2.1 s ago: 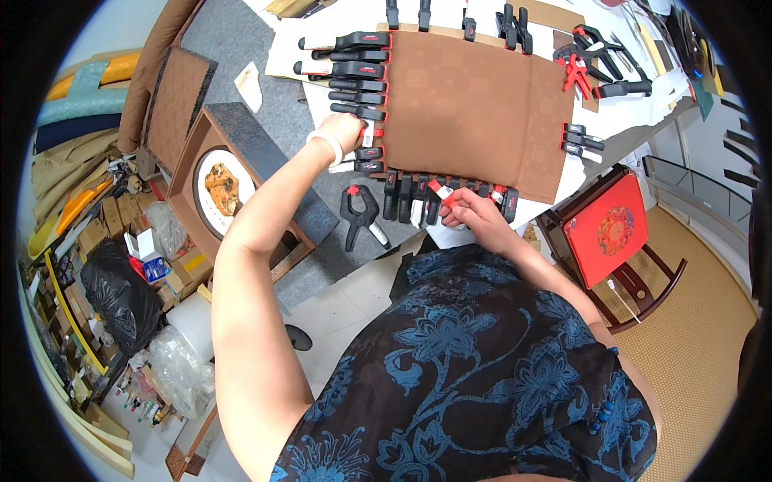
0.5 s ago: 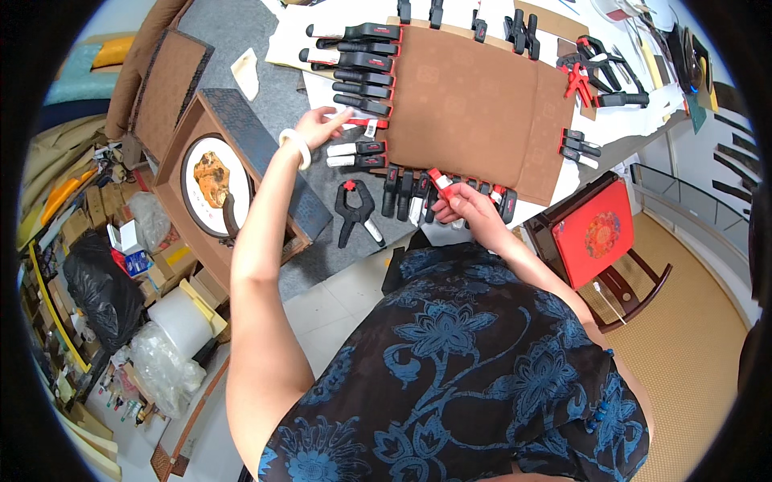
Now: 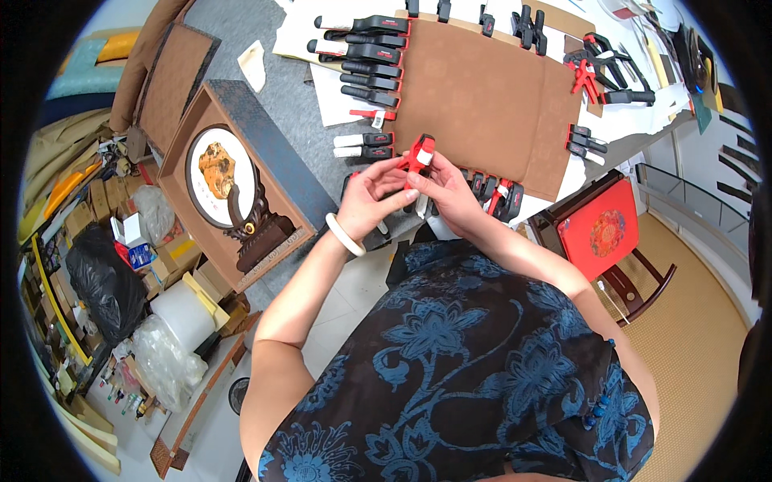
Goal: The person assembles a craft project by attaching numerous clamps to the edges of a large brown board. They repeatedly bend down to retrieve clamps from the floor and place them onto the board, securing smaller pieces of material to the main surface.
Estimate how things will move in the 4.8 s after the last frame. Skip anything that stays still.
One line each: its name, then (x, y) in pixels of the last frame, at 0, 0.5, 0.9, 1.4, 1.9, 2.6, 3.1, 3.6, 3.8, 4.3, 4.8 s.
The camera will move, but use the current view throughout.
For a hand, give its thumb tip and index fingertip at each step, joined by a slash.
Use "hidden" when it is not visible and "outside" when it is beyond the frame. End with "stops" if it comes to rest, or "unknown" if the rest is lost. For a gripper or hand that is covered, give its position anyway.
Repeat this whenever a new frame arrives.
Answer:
small red clamp: (419, 155) (331, 125) (355, 134) (373, 133) (373, 132) (371, 130) (375, 129) (374, 123) stops
left hand: (412, 196)/(406, 159) (317, 147)/(315, 137) (333, 139)/(334, 136) (352, 135)/(360, 125) (359, 135)/(362, 131) (350, 131)/(360, 126) (351, 123)/(358, 121) (375, 144)/(375, 138) (495, 152)/(502, 135) (519, 122)/(523, 94) (522, 129)/(527, 94)
right hand: (412, 174)/(407, 154) (437, 152)/(426, 146) (453, 161)/(447, 151) (463, 145)/(458, 134) (460, 143)/(458, 133) (458, 142)/(456, 133) (455, 144)/(453, 135) (528, 164)/(523, 159) (539, 155)/(542, 134) (519, 143)/(518, 126) (513, 77)/(520, 81)

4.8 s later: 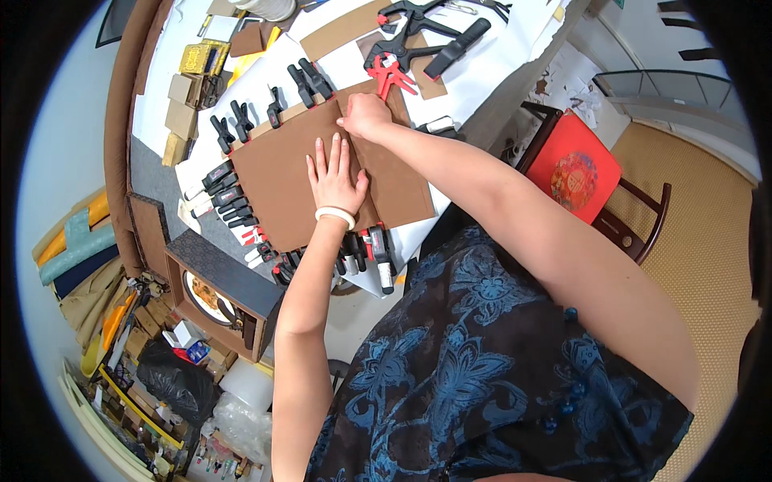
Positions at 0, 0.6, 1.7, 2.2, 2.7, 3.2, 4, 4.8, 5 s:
black spring clamp: (317, 78) (317, 78) (332, 93) (328, 96) (315, 79) stops
black clamp with white-tipped handles: (431, 153) (431, 153) (431, 153) (431, 153) (431, 153) (436, 155) (431, 158) (447, 77) (447, 77)
black clamp with white-tipped handles: (435, 127) (435, 127) (435, 127) (435, 127) (435, 127) (435, 127) (435, 127) (423, 165) (421, 166)
left hand: (362, 173)/(345, 141) (351, 141)/(331, 112) (355, 149)/(338, 121) (355, 148)/(337, 117) (408, 234)/(405, 236) (400, 211)/(410, 208) (388, 224)/(397, 220) (384, 230)/(392, 223) (383, 232)/(391, 225)
right hand: (338, 125)/(352, 119) (326, 69)/(338, 62) (307, 87)/(337, 76) (307, 95)/(329, 77) (373, 44)/(376, 42) (416, 139)/(446, 131) (422, 144)/(460, 141) (432, 179)/(461, 164) (433, 163)/(456, 160)

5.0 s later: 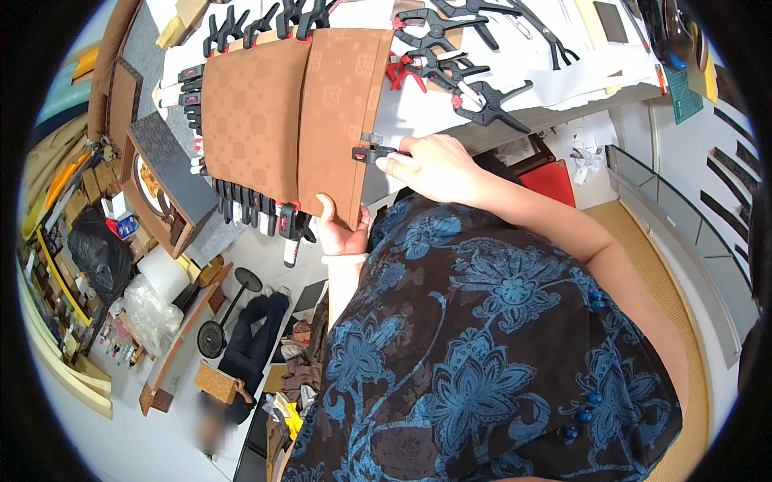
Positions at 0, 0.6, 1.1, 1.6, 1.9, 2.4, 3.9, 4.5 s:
black clamp with white-tipped handles: (376, 155) (402, 129) (438, 99) hidden hidden hidden hidden hidden
wide cardboard strip: outside outside outside outside outside outside (367, 177) (369, 177)
left hand: (318, 194)/(330, 188) (321, 188)/(334, 182) (326, 186)/(341, 179) (325, 191)/(339, 185) (331, 197)/(343, 192) (335, 192)/(347, 181) (328, 182)/(340, 176) (330, 181)/(337, 174)
right hand: (384, 164)/(412, 165) (414, 144)/(420, 134) (438, 108)/(453, 115) (411, 121)/(413, 99) outside outside (337, 175)/(353, 160) (334, 169)/(349, 159)

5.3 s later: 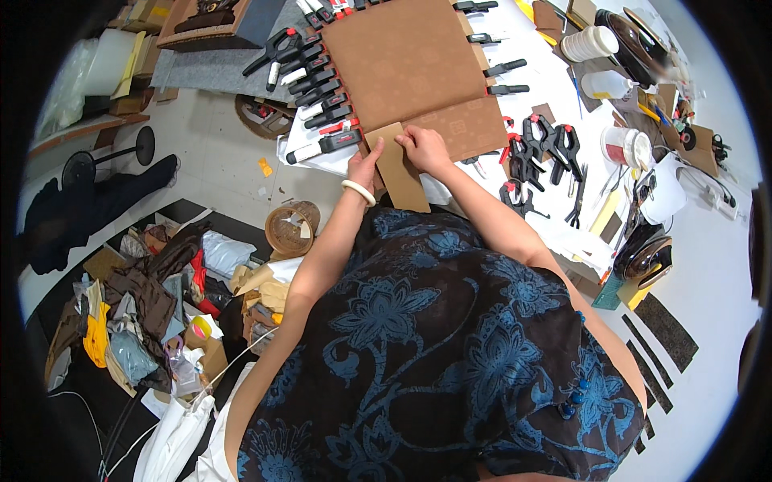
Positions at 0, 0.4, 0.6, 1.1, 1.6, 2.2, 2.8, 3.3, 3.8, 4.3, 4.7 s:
large black clamp with red tips: (539, 137) (539, 137) (539, 137) (539, 137) (539, 137) (529, 136) (500, 191) (437, 179) (425, 169) (431, 179) (431, 179)
right hand: (396, 137)/(408, 143) (395, 134)/(409, 142) (393, 133)/(412, 141) (421, 152)/(435, 163) (518, 182)/(535, 178) (531, 155)/(552, 143) (490, 215)/(491, 193) (433, 201)/(456, 199) (417, 189)/(437, 186) (520, 176)/(521, 177) (481, 180)/(487, 178)

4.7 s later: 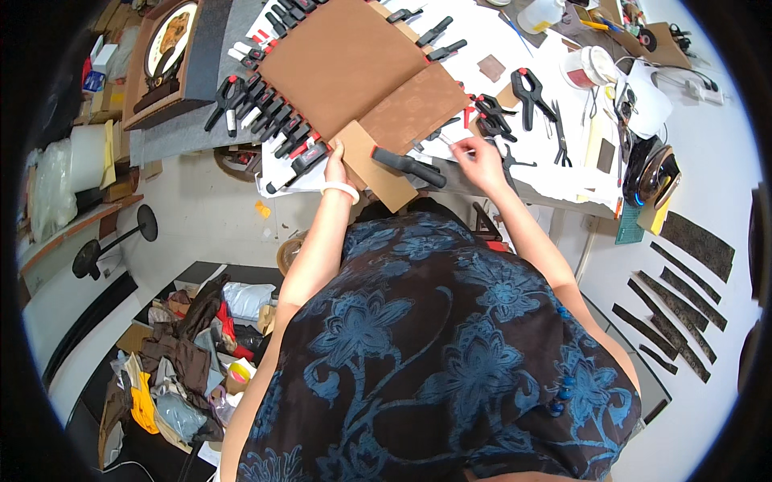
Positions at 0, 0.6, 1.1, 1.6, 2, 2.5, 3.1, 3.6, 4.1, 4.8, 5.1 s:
brown fabric-covered board: (356, 77) (355, 79) (355, 78) (362, 70) (366, 67) (367, 65) (370, 64) stops
wide cardboard strip: (375, 166) (372, 169) (372, 166) (390, 155) (402, 153) (407, 149) stops
large black clamp with red tips: (408, 166) (399, 163) (439, 144) stops
large black clamp with white handle: (300, 166) (300, 166) (300, 166) (300, 166) (300, 166) (300, 166) (331, 157) (345, 153) (348, 146) (352, 141) (337, 146)
left hand: (342, 136)/(353, 136) (342, 141)/(345, 147) (346, 139)/(349, 145) (363, 135)/(364, 139) (370, 132)/(373, 140) (373, 129)/(382, 135) (328, 183)/(327, 172) (331, 185)/(333, 177) (345, 168)/(344, 164) (350, 166)/(345, 160) (342, 170)/(345, 172)
right hand: (453, 150)/(460, 147) (409, 170)/(423, 162) (397, 201)/(404, 198) (417, 184)/(425, 178) (380, 178)/(375, 181) (395, 140)/(387, 140) (399, 138)/(404, 141) stops

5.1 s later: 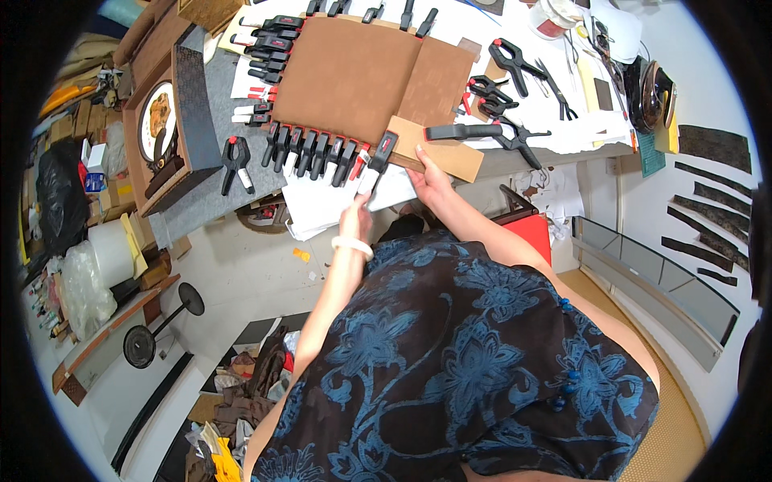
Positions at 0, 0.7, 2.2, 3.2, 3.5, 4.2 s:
brown fabric-covered board: (368, 84) (358, 99) (363, 82) (363, 82) (363, 82) (357, 85)
wide cardboard strip: (434, 148) (416, 169) (433, 153) stops
left hand: (374, 190)/(377, 192) (383, 167)/(382, 168) (394, 175)/(383, 183) unknown
right hand: (418, 146)/(418, 148) (481, 140)/(479, 146) (443, 75)/(419, 63) (416, 81)/(417, 61) (414, 74)/(425, 60) (408, 79)/(412, 70)

